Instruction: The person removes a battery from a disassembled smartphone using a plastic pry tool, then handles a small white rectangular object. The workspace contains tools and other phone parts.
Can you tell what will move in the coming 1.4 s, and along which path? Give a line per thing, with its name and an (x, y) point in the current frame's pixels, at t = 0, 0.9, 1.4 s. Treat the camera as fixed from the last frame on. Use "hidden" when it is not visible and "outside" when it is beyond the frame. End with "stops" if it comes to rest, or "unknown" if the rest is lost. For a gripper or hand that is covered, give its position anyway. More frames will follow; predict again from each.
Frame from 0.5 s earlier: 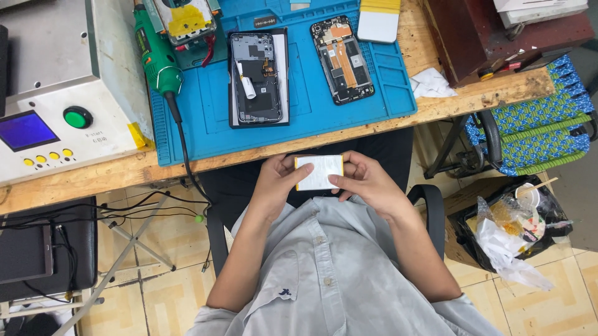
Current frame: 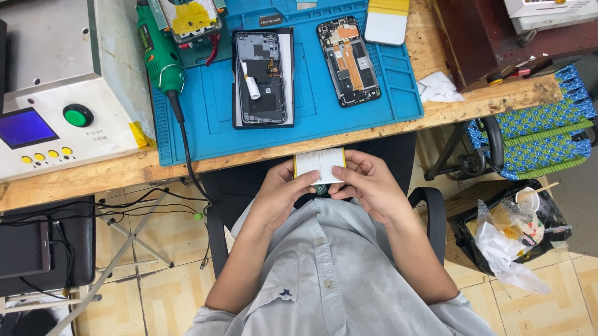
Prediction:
white phone battery with yellow edges: (320, 167) (319, 165) (321, 179)

